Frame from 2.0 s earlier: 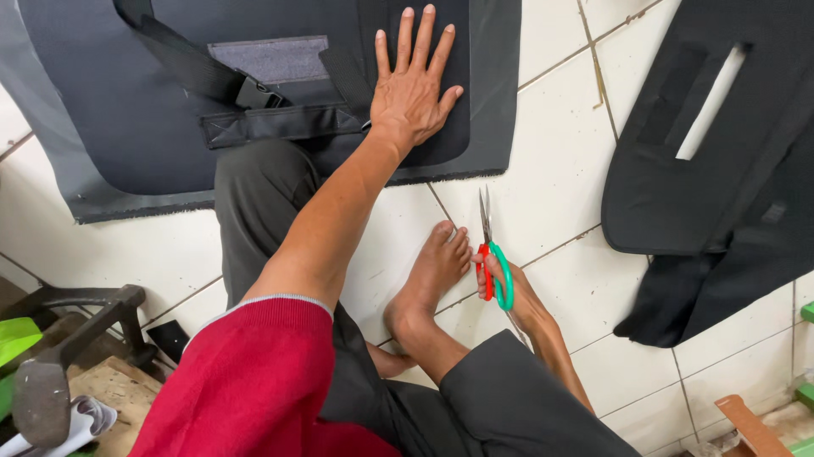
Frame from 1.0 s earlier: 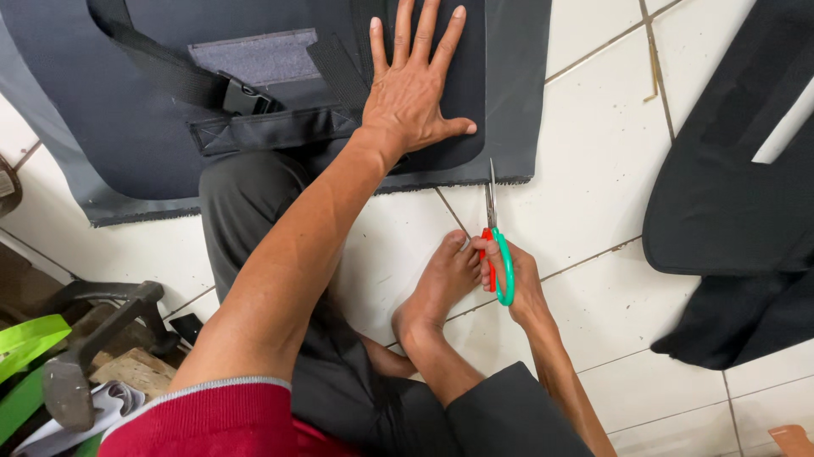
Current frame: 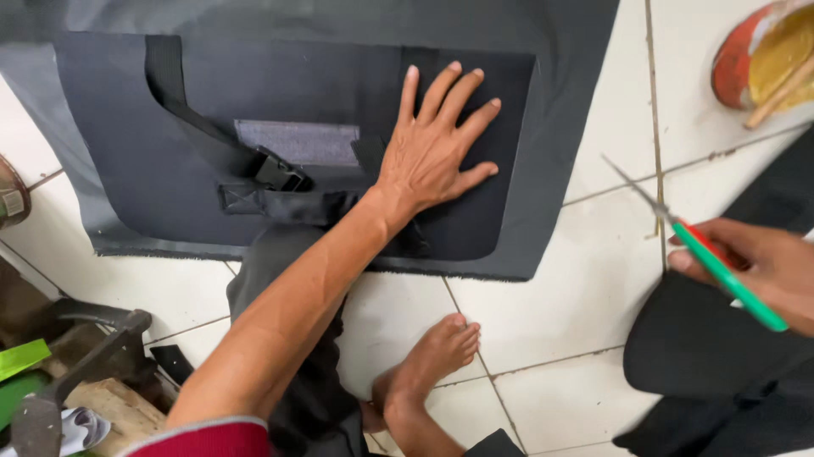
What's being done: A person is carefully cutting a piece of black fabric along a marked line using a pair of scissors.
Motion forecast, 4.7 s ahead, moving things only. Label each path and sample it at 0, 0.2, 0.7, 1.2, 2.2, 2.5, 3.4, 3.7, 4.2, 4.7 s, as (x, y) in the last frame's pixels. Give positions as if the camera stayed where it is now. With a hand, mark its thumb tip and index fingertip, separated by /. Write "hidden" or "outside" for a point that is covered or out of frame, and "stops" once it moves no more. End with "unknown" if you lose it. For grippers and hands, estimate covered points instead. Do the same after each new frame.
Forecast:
scissors with red and green handles: (687, 234) (759, 83) (698, 94) (692, 105) (630, 81) (615, 80) (575, 85) (555, 80) (537, 75) (503, 70)
left hand: (492, 173)/(494, 112) (494, 157)/(496, 106) (483, 154)/(486, 104) (488, 161)/(488, 109) stops
right hand: (669, 263)/(674, 256) (502, 291)/(519, 295) (561, 216)/(568, 222) (736, 189)/(681, 112) (640, 113)/(640, 98) (618, 113)/(623, 99) (582, 122)/(590, 113) (565, 118)/(573, 97) (547, 113)/(551, 91) (507, 107)/(527, 91)

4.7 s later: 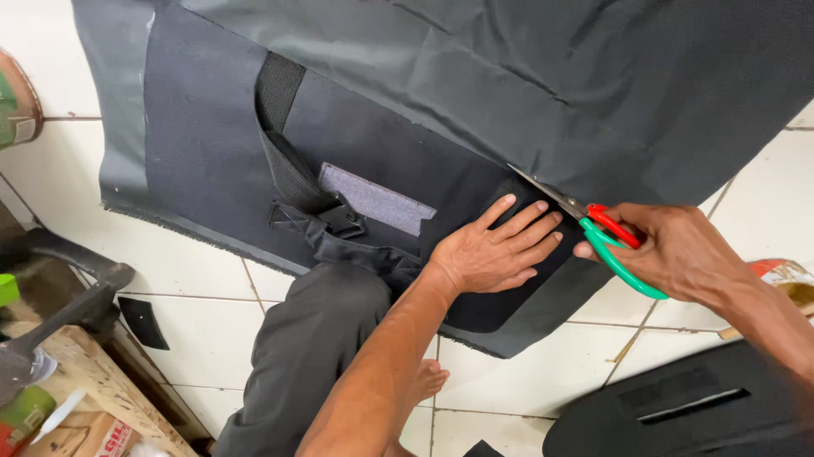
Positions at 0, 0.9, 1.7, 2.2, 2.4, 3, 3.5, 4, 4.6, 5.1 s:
scissors with red and green handles: (590, 220) (575, 212) (484, 160) (345, 79) (265, 45) outside outside (675, 223) (580, 326) (588, 312)
left hand: (537, 275)/(559, 242) (533, 276)/(559, 242) (529, 273)/(554, 240) (537, 275)/(556, 242) (537, 277)/(561, 245) (540, 269)/(562, 244) (542, 276)/(529, 271) (559, 290)/(579, 238) (470, 327)/(487, 299) (444, 369)/(443, 371)
right hand: (583, 258)/(599, 243) (569, 249)/(586, 242) (476, 196)/(508, 202) (342, 122)/(390, 122) (257, 76)/(339, 77) (107, 16)/(208, 13) outside (632, 243)/(637, 238) (559, 333)/(585, 332) (569, 326)/(592, 324)

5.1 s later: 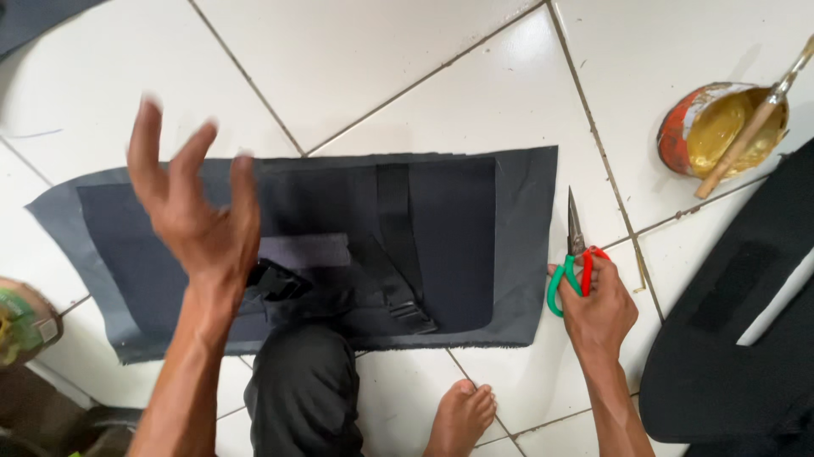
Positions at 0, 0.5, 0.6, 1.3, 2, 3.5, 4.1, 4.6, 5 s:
scissors with red and green handles: (576, 256) (666, 319) stops
black bag panel with straps and buckles: (295, 251) (295, 251) (295, 251) (362, 213) (379, 233) (376, 225) (374, 220) (371, 229) (368, 223)
left hand: (483, 386)/(483, 390) (192, 350)/(193, 356) (196, 337)/(205, 341) (198, 262)/(200, 262) (484, 256)/(499, 218) (256, 183)/(202, 193) (320, 352)/(308, 332) (351, 293)/(353, 320) (355, 297)/(363, 300)
right hand: (567, 280)/(586, 266) (604, 349)/(639, 338) (584, 332)/(612, 317) (556, 322)/(554, 304) (530, 262)/(531, 233) (506, 266)/(485, 243) (505, 258)/(494, 241) (533, 221)/(547, 189) (530, 216)/(545, 187)

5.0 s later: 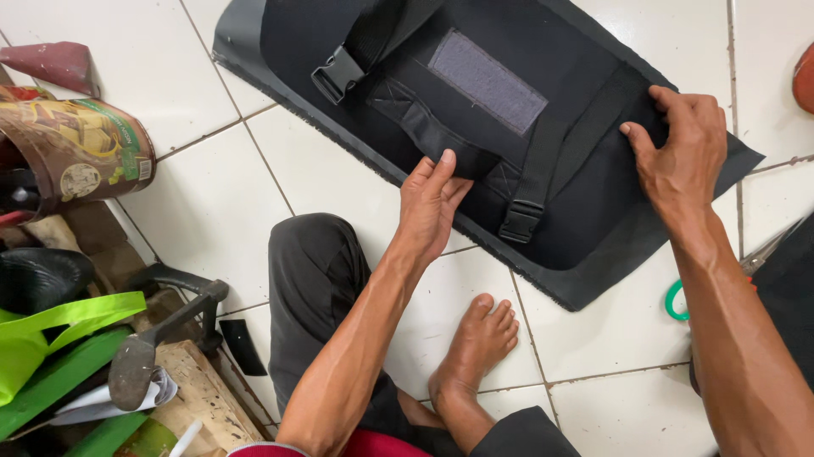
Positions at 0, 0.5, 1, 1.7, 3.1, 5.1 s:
black bag panel with straps and buckles: (483, 86) (490, 89) (479, 94) (508, 102) (523, 29) (512, 65)
left hand: (451, 162)/(454, 171) (416, 221)/(405, 215) (436, 195)/(417, 203) (410, 169)/(387, 167) (605, 123)/(631, 67) (647, 13)/outside
right hand: (627, 133)/(654, 98) (632, 134)/(698, 66) (627, 147)/(667, 112) (668, 240)/(683, 201) (601, 146)/(616, 107) unknown

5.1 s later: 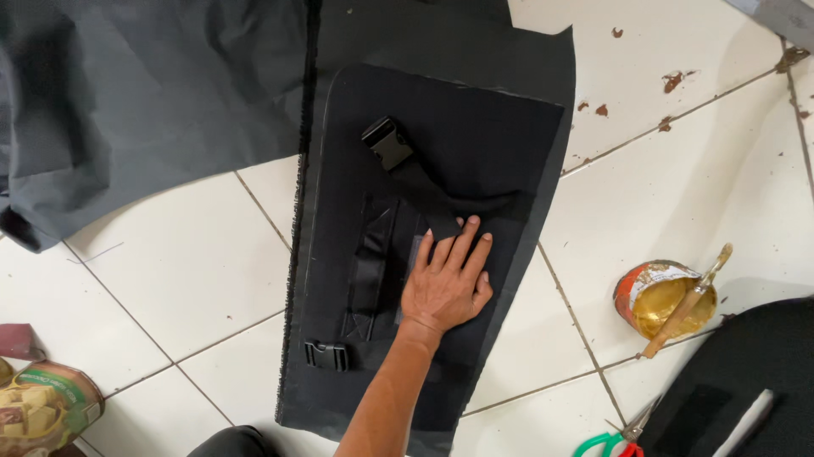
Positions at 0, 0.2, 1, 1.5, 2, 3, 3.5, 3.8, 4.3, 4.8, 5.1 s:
rusty hammer: hidden hidden (603, 124) (595, 135) (594, 162) (538, 292) (534, 334) (512, 375) (501, 414) (480, 429) outside
left hand: (483, 278)/(491, 241) (484, 277)/(491, 243) (483, 279)/(489, 244) (481, 280)/(486, 242) (481, 278)/(486, 242) (479, 276)/(483, 244) (447, 360)/(456, 332) (447, 356)/(455, 331) (443, 353)/(449, 340) (415, 398)/(434, 385) (414, 397)/(434, 386)

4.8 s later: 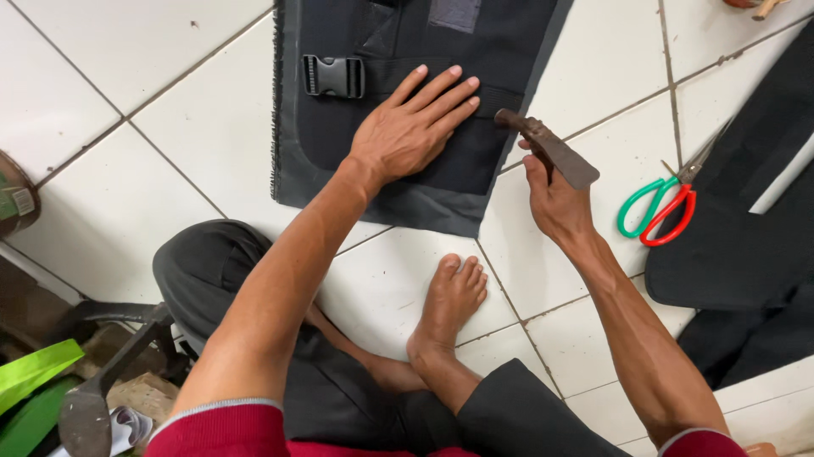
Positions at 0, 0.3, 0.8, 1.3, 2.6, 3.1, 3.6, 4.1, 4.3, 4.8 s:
rusty hammer: (544, 143) (538, 213) (496, 213) (445, 211) (459, 169) (385, 26) outside outside (322, 29) outside
left hand: (456, 132)/(484, 104) (455, 133)/(484, 105) (448, 141)/(466, 113) (397, 143)/(420, 105) (371, 114)/(370, 62) (390, 114)/(391, 70) (371, 104)/(373, 64) (388, 135)/(339, 43) (390, 133)/(329, 42) (389, 133)/(325, 50)
right hand: (540, 164)/(534, 135) (523, 225)/(510, 203) (491, 230)/(483, 209) (446, 222)/(444, 202) (447, 188)/(451, 165) (376, 66)/(375, 48) outside (350, 18)/(357, 19) (317, 46)/(318, 29) outside

